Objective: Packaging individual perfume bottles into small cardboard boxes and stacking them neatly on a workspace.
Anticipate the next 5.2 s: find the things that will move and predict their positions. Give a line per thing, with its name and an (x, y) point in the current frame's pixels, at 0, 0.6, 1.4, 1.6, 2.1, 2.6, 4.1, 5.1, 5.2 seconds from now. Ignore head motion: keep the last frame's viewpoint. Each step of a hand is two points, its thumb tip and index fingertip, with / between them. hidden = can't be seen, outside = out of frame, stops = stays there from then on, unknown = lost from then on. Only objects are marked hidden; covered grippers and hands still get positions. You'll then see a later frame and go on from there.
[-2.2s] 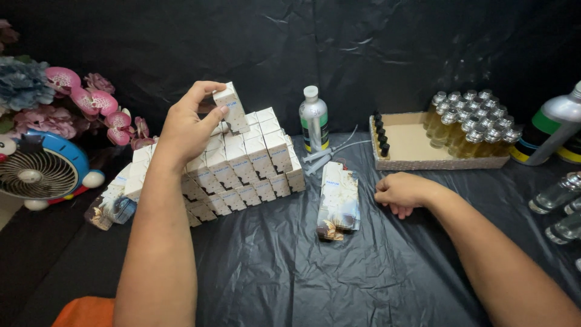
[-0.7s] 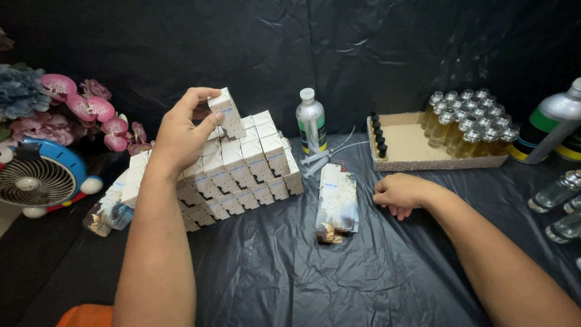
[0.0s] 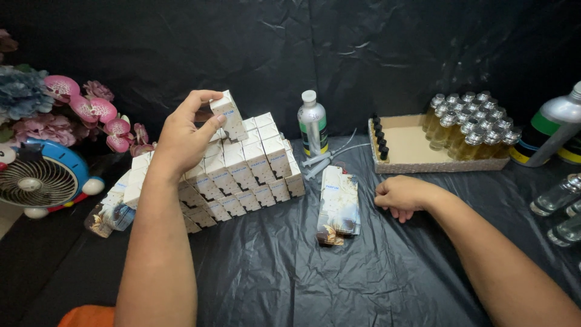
white folding perfume carton: (339, 203) (339, 203) (339, 203) (339, 203) (343, 198) (344, 198) (351, 160) (350, 172) (348, 178)
left hand: (220, 117)/(221, 95) (219, 118)/(220, 96) (247, 128)/(251, 126) (344, 179)/(331, 173) (347, 197)/(323, 188) (341, 196)/(325, 181) (362, 181)/(347, 148) (341, 184)/(342, 182) (343, 186)/(344, 177)
right hand: (373, 203)/(386, 210) (374, 201)/(386, 210) (372, 202)/(386, 210) (372, 202)/(386, 210) (373, 201)/(386, 209) (350, 193)/(357, 188) (354, 166)/(361, 145) (371, 192)/(344, 148) (375, 191)/(339, 155)

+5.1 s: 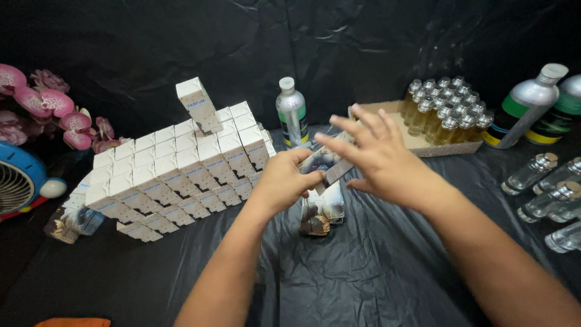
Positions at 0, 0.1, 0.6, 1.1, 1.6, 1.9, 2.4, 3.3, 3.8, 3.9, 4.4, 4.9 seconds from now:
white folding perfume carton: (329, 162) (327, 168) (339, 140) (335, 152) (338, 158) (338, 161) (343, 170) (342, 171) (341, 171) (340, 171) (333, 149) (333, 168)
left hand: (320, 175)/(321, 173) (322, 177)/(323, 168) (349, 164)/(317, 122) (337, 158)/(322, 120) (340, 164)/(333, 128) (340, 164)/(334, 136) (344, 169)/(338, 141) (340, 168)/(328, 144) (338, 166)/(327, 144) (336, 164)/(322, 141) (332, 155)/(312, 123) (347, 191)/(329, 150)
right hand: (350, 182)/(322, 137) (354, 180)/(317, 145) (323, 169)/(345, 128) (336, 157)/(339, 116) (340, 151)/(336, 132) (345, 151)/(360, 103) (358, 126)/(349, 118) (348, 147)/(347, 138) (350, 148)/(348, 143) (347, 151)/(344, 143) (351, 171)/(340, 119) (358, 171)/(325, 147)

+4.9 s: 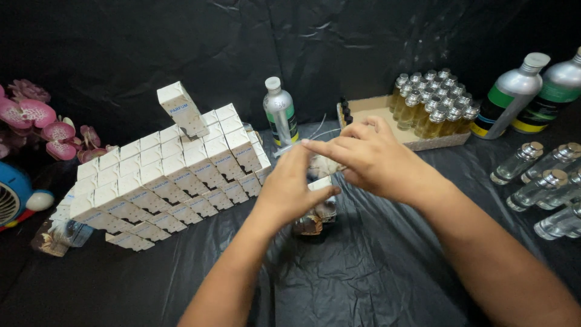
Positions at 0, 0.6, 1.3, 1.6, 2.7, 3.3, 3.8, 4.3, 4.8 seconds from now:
white folding perfume carton: (323, 166) (312, 148) (322, 152) (326, 154) (332, 164) (325, 156) (328, 159) (329, 163) (340, 171)
small black-capped perfume bottle: hidden (354, 139) (363, 126) (371, 109) (331, 143) hidden hidden hidden hidden
left hand: (338, 189)/(318, 148) (323, 165)/(313, 149) (329, 167)/(320, 143) (331, 172)/(321, 148) (338, 175)/(331, 153) (332, 167)/(311, 121) (332, 170)/(313, 122) (333, 169)/(325, 133) (342, 177)/(336, 148)
right hand: (349, 167)/(314, 144) (362, 129)/(364, 117) (365, 120)/(370, 114) (384, 98)/(390, 87) (334, 142)/(335, 129) (326, 151)/(326, 106) (330, 153)/(329, 113) (330, 154)/(338, 128) (358, 98)/(346, 94)

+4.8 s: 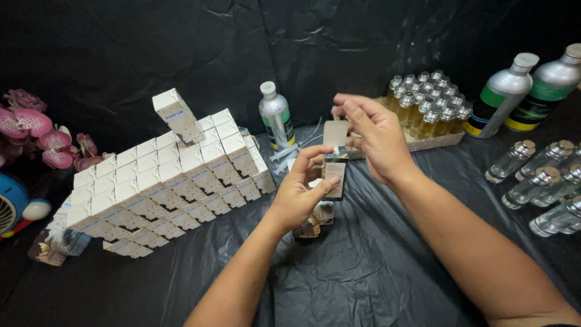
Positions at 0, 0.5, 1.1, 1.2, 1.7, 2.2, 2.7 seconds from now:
white folding perfume carton: (334, 174) (337, 177) (337, 177) (337, 177) (331, 170) (325, 163) (316, 148)
left hand: (336, 179)/(330, 150) (340, 181)/(333, 154) (340, 181)/(333, 151) (340, 181)/(333, 152) (333, 174)/(317, 146) (330, 166)/(315, 142) (324, 162)/(298, 143)
right hand: (350, 101)/(338, 97) (330, 128)/(331, 122) (337, 127)/(326, 122) (340, 128)/(327, 123) (340, 133)/(323, 125) (331, 146)/(323, 137) (320, 150)/(318, 116)

